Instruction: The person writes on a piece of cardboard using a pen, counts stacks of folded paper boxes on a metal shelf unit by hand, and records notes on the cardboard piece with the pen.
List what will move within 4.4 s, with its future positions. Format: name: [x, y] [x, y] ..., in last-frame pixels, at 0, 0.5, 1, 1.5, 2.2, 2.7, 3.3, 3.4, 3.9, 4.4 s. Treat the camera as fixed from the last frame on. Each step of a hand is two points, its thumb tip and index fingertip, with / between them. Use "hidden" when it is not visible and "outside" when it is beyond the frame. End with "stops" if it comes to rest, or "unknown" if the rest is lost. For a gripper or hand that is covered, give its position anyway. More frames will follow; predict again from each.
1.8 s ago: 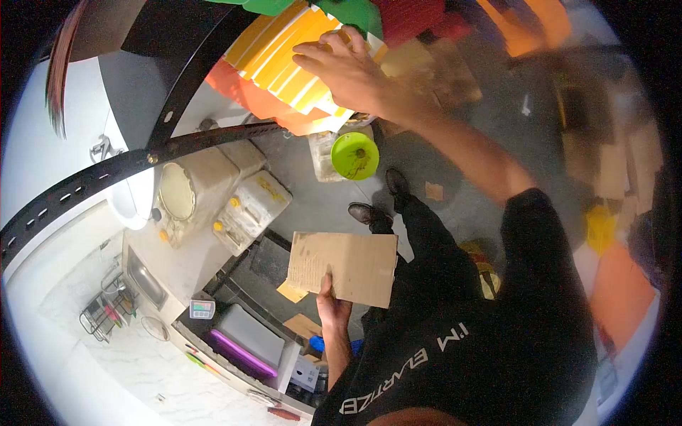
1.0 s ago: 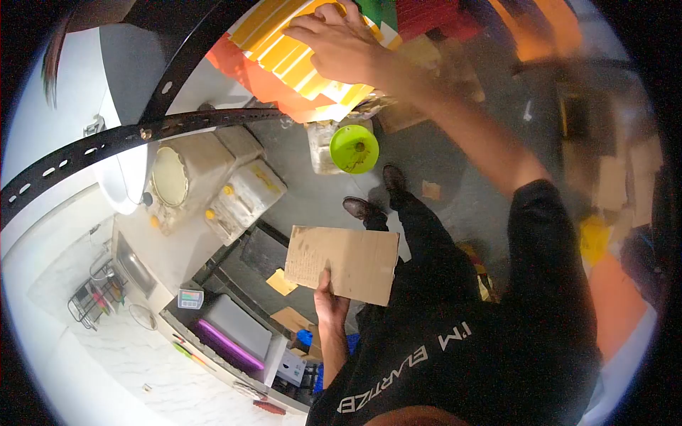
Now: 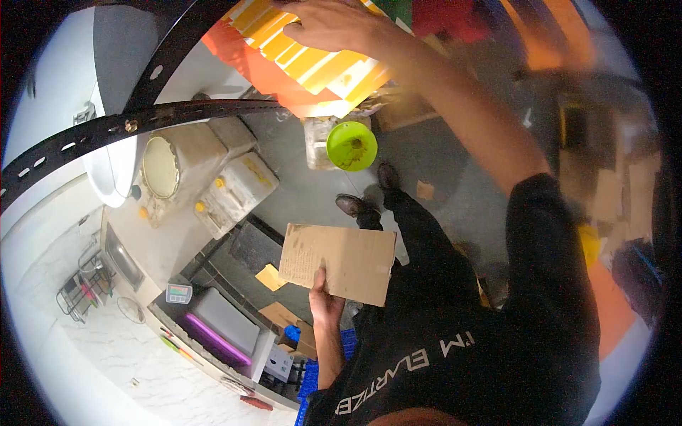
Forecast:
brown cardboard piece with handwritten notes: [338, 262] [341, 263] [342, 257] [343, 249] [333, 225] stops
left hand: [320, 268]/[326, 256] [323, 267]/[328, 256] [326, 260]/[330, 252] [325, 251]/[329, 243] [319, 230]/[325, 224] stops
right hand: [292, 24]/outside [297, 24]/outside [293, 21]/[298, 12] [290, 22]/[291, 11] [279, 23]/outside [279, 25]/outside [278, 25]/outside [276, 25]/outside [263, 17]/outside [248, 14]/outside

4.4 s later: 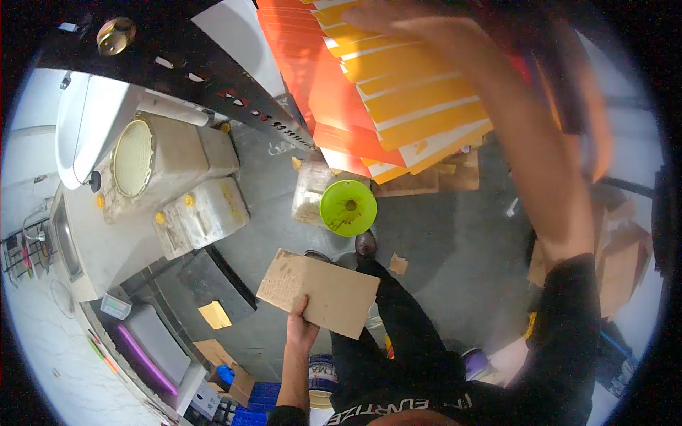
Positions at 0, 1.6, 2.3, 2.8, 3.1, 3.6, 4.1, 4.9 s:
brown cardboard piece with handwritten notes: [319, 292] [319, 299] outside outside outside outside outside outside
left hand: [304, 297]/[309, 286] [304, 305]/[308, 294] outside/[346, 425] outside outside outside outside outside
right hand: [351, 8]/outside outside [381, 407]/[394, 390] outside unknown

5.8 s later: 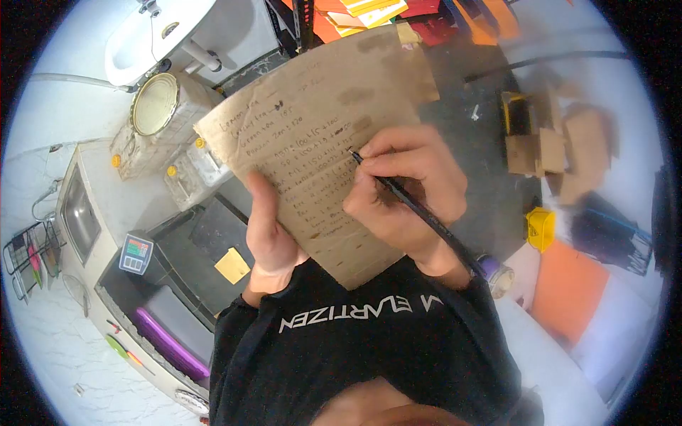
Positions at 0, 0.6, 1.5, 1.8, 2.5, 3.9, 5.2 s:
brown cardboard piece with handwritten notes: [325, 158] [329, 149] [350, 151] [352, 158] [351, 170] [462, 249] [456, 185]
black pen: [418, 211] [429, 199] [464, 194] [449, 206] [470, 216] hidden hidden
left hand: [236, 183]/[292, 133] [238, 180]/[293, 130] [254, 169]/[313, 127] [256, 178]/[319, 137] [264, 178]/[295, 146] [476, 200]/[472, 147] unknown
right hand: [361, 169]/[379, 158] [373, 162]/[391, 151] [403, 162]/[429, 153] [396, 172]/[417, 161] [424, 187]/[446, 185] [471, 257]/[466, 256] [458, 198]/[462, 199]

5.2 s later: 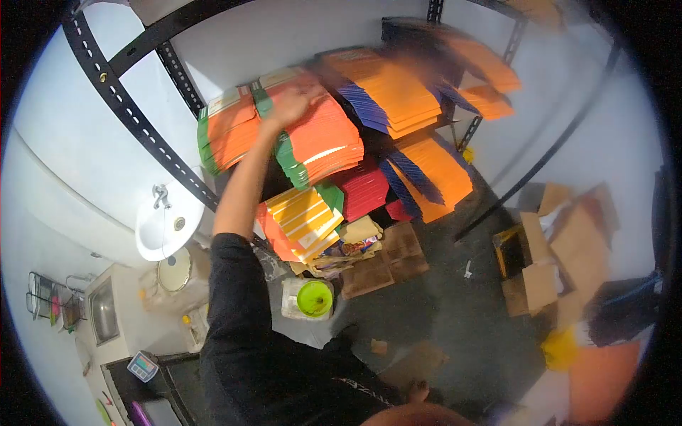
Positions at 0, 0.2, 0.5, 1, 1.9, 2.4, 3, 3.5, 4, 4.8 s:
brown cardboard piece with handwritten notes: [413, 367] [411, 378] [409, 381] [393, 406] outside outside outside [484, 425] outside outside
left hand: [312, 95]/[307, 85] [257, 94]/[247, 81] [253, 97]/[240, 93] [284, 124]/[284, 103] [377, 390]/[380, 380] [363, 379]/[369, 376] [419, 352]/[416, 325] [447, 416]/[444, 399] outside outside
right hand: [413, 380]/[421, 378] [414, 385]/[421, 387] [414, 389]/[417, 389] [394, 418]/[399, 417] outside outside outside outside outside outside

